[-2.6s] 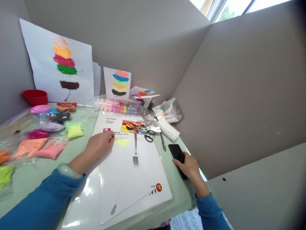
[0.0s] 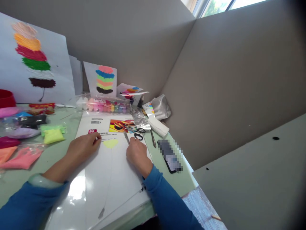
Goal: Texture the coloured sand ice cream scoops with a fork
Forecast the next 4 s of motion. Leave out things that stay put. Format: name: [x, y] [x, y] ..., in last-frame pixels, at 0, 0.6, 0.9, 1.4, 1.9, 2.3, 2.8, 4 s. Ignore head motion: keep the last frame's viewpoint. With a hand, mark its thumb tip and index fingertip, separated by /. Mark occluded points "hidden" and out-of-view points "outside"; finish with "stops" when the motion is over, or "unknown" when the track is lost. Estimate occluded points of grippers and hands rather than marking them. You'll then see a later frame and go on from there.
metal fork: [128, 142] [138, 132] [126, 131] [115, 139] [115, 135] [112, 135] [112, 135] [116, 136]
left hand: [100, 139]/[99, 140] [100, 139]/[99, 140] [101, 138]/[100, 139] [106, 138]/[106, 136] [102, 134]/[101, 139] [105, 138]/[104, 142] [105, 137]/[104, 141] [104, 137]/[103, 144]
right hand: [133, 148]/[131, 144] [137, 133]/[132, 134] [128, 137]/[124, 139] [119, 141]/[120, 143] [119, 139]/[123, 142] stops

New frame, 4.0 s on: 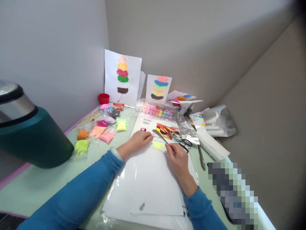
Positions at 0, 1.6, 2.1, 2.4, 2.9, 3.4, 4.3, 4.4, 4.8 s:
metal fork: [163, 139] hidden hidden [167, 137] [169, 136] [176, 138] [173, 143] [175, 139] [173, 136]
left hand: [153, 136]/[150, 142] [153, 138]/[152, 142] [153, 138]/[152, 141] [153, 138]/[152, 141] [153, 137]/[151, 141] [142, 138]/[144, 139] [126, 155]/[127, 144] stops

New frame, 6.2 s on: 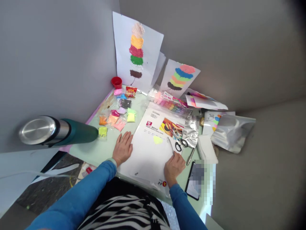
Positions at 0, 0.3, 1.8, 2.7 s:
metal fork: [171, 146] [173, 154] [174, 174] [174, 174]
black-handled scissors: [178, 141] [178, 141] [183, 153] [185, 155]
right hand: [174, 156]/[175, 152] [174, 156]/[174, 152] [191, 145]/[190, 147] unknown

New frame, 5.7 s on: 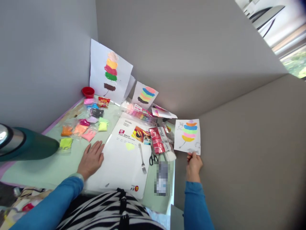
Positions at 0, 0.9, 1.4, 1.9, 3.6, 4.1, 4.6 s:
small crinkled foil pouch: [168, 137] [168, 137] [167, 135] hidden [169, 132] [165, 126] hidden
large silver and red foil pouch: [159, 140] [157, 141] [152, 139] [152, 139] [170, 138] [166, 133] hidden
small card with striped ice cream picture and doodles: [188, 135] [131, 144] stops
right hand: [194, 150]/[191, 154] [161, 150]/[166, 148] [161, 144]/[169, 143] unknown

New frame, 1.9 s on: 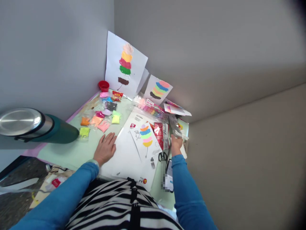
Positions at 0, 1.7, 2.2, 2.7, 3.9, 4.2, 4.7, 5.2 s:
small crinkled foil pouch: hidden [181, 130] [177, 123] hidden hidden hidden hidden hidden
large silver and red foil pouch: [162, 135] [182, 136] [177, 130] hidden hidden hidden hidden hidden
small card with striped ice cream picture and doodles: [145, 139] [145, 139] [145, 139] [145, 139] [143, 138] [179, 138] [193, 134] [193, 133]

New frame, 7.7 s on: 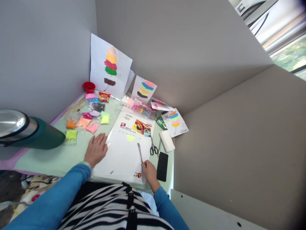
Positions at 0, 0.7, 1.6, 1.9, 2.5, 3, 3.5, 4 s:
metal fork: [141, 155] [141, 159] [141, 159] [141, 159] [145, 154] [149, 160] stops
black-handled scissors: [153, 147] [153, 145] [152, 151] [152, 155] [153, 157] stops
left hand: [106, 145]/[108, 137] [106, 145]/[108, 137] [106, 145]/[108, 137] [106, 145]/[108, 137] [105, 146]/[108, 138] [108, 158]/[112, 153] [94, 142]/[95, 134] [94, 137]/[93, 131]
right hand: [143, 163]/[143, 166] [153, 150]/[153, 149] [152, 156]/[152, 157] [152, 161]/[152, 159] [146, 162]/[145, 162] [134, 165]/[136, 166] [133, 163]/[136, 166] [133, 163]/[137, 166]

